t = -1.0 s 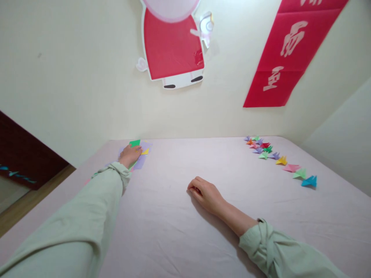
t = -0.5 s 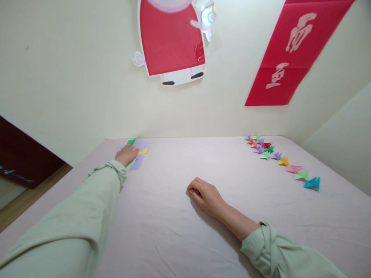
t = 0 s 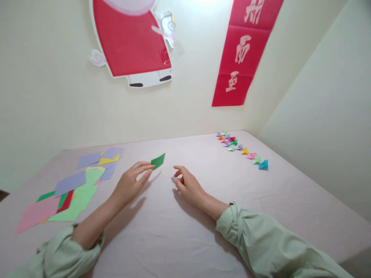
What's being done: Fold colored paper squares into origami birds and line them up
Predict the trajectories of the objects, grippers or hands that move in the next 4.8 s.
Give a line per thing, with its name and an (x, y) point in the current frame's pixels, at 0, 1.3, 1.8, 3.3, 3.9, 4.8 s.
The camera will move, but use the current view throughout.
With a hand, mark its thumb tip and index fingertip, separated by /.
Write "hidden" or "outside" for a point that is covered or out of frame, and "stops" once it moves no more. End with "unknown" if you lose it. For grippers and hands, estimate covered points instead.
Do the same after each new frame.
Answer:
green origami paper: (158, 161) (169, 193) stops
left hand: (151, 172)/(155, 169) (167, 199)/(166, 202) (165, 192)/(163, 194) (181, 219)/(176, 197) (181, 218)/(176, 197) (177, 216)/(175, 197)
right hand: (176, 180)/(173, 168) (178, 194)/(178, 198) (179, 190)/(181, 192) (178, 188)/(181, 190) (178, 188)/(180, 191) (181, 205)/(176, 199)

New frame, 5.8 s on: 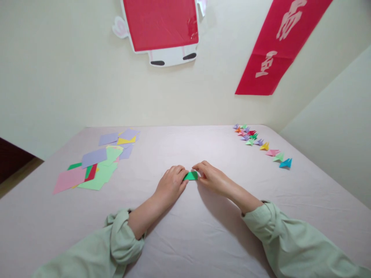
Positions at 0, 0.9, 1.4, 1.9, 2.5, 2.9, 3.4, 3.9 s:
green origami paper: (191, 176) (185, 168) (185, 170) (187, 170) stops
left hand: (187, 180)/(190, 175) (185, 168)/(183, 172) (183, 168)/(182, 172) (188, 174)/(186, 175) (188, 178)/(187, 178) (189, 175)/(189, 178) (189, 173)/(188, 178) (187, 173)/(188, 175)
right hand: (200, 176)/(193, 171) (195, 171)/(187, 163) (189, 174)/(189, 176) (190, 170)/(193, 174) (191, 169)/(193, 175) (191, 170)/(193, 175) (189, 171)/(190, 170) (189, 171)/(193, 176)

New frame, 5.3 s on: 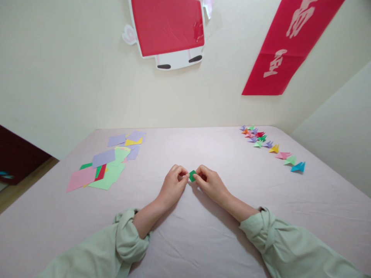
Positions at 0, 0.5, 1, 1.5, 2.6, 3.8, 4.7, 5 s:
right hand: (195, 176)/(197, 180) (197, 182)/(190, 183) (194, 187)/(190, 186) (197, 188)/(193, 186) (199, 173)/(200, 175) (205, 177)/(204, 179) (196, 178)/(194, 181) (199, 176)/(197, 178)

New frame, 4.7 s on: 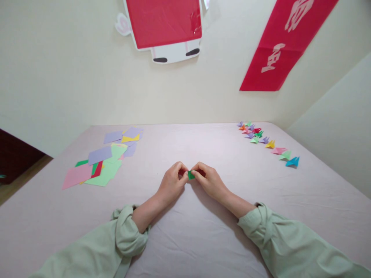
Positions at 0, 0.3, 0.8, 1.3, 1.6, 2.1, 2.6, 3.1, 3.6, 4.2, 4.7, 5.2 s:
green origami paper: (191, 175) (192, 175) (192, 176) (191, 178) (198, 172) (192, 179) (187, 171) (188, 168) (190, 169) (190, 170) (186, 168) (186, 173)
left hand: (187, 173)/(188, 175) (188, 175)/(188, 177) (190, 175)/(191, 178) (190, 175)/(190, 177) (184, 169)/(185, 172) (190, 175)/(191, 179) (184, 168)/(183, 173) (185, 168)/(183, 169) (188, 171)/(186, 170) (188, 174)/(193, 168) (186, 168)/(189, 167) (188, 175)/(189, 174)
right hand: (193, 173)/(192, 176) (196, 171)/(195, 173) (195, 174)/(194, 176) (194, 176)/(195, 178) (202, 172)/(201, 173) (196, 176)/(196, 178) (206, 168)/(204, 168) (198, 172)/(195, 171) (194, 174)/(195, 173) (193, 174)/(194, 176) stops

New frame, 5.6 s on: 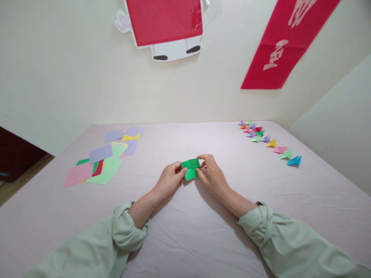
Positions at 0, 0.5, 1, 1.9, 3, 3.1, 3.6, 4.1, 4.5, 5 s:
left hand: (189, 169)/(186, 174) (186, 171)/(187, 166) (181, 179)/(182, 177) (183, 173)/(180, 174) (186, 172)/(179, 173) (186, 172)/(179, 172) (186, 171)/(179, 172) (181, 172)/(183, 169) (184, 188)/(192, 178) (185, 188)/(192, 178)
right hand: (200, 170)/(196, 161) (197, 178)/(190, 174) (196, 174)/(196, 178) (198, 173)/(200, 176) (198, 171)/(200, 176) (198, 171)/(200, 176) (198, 171)/(200, 176) (196, 171)/(198, 176) (196, 171)/(198, 176) (198, 177)/(193, 178)

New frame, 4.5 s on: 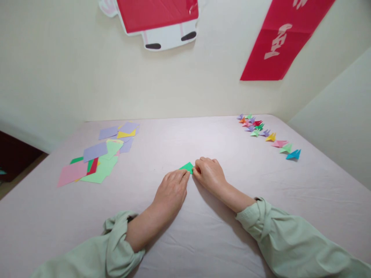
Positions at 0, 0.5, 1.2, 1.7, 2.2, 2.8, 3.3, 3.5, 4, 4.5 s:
green origami paper: (188, 168) (188, 167) (190, 169) (190, 169) (190, 157) (191, 156) (188, 162) (189, 162) (191, 166) (192, 163)
left hand: (184, 185)/(191, 175) (185, 185)/(192, 174) (176, 184)/(184, 175) (179, 177)/(178, 170) (182, 162)/(182, 163) (184, 162)/(184, 158) (183, 165)/(192, 162) (181, 166)/(191, 160) (182, 168)/(187, 164) (185, 165)/(185, 166)
right hand: (195, 167)/(197, 172) (198, 173)/(193, 174) (203, 180)/(199, 180) (208, 176)/(205, 178) (196, 162)/(192, 156) (198, 163)/(194, 161) (201, 166)/(188, 156) (203, 166)/(194, 165) (206, 167)/(198, 169) (199, 164)/(200, 168)

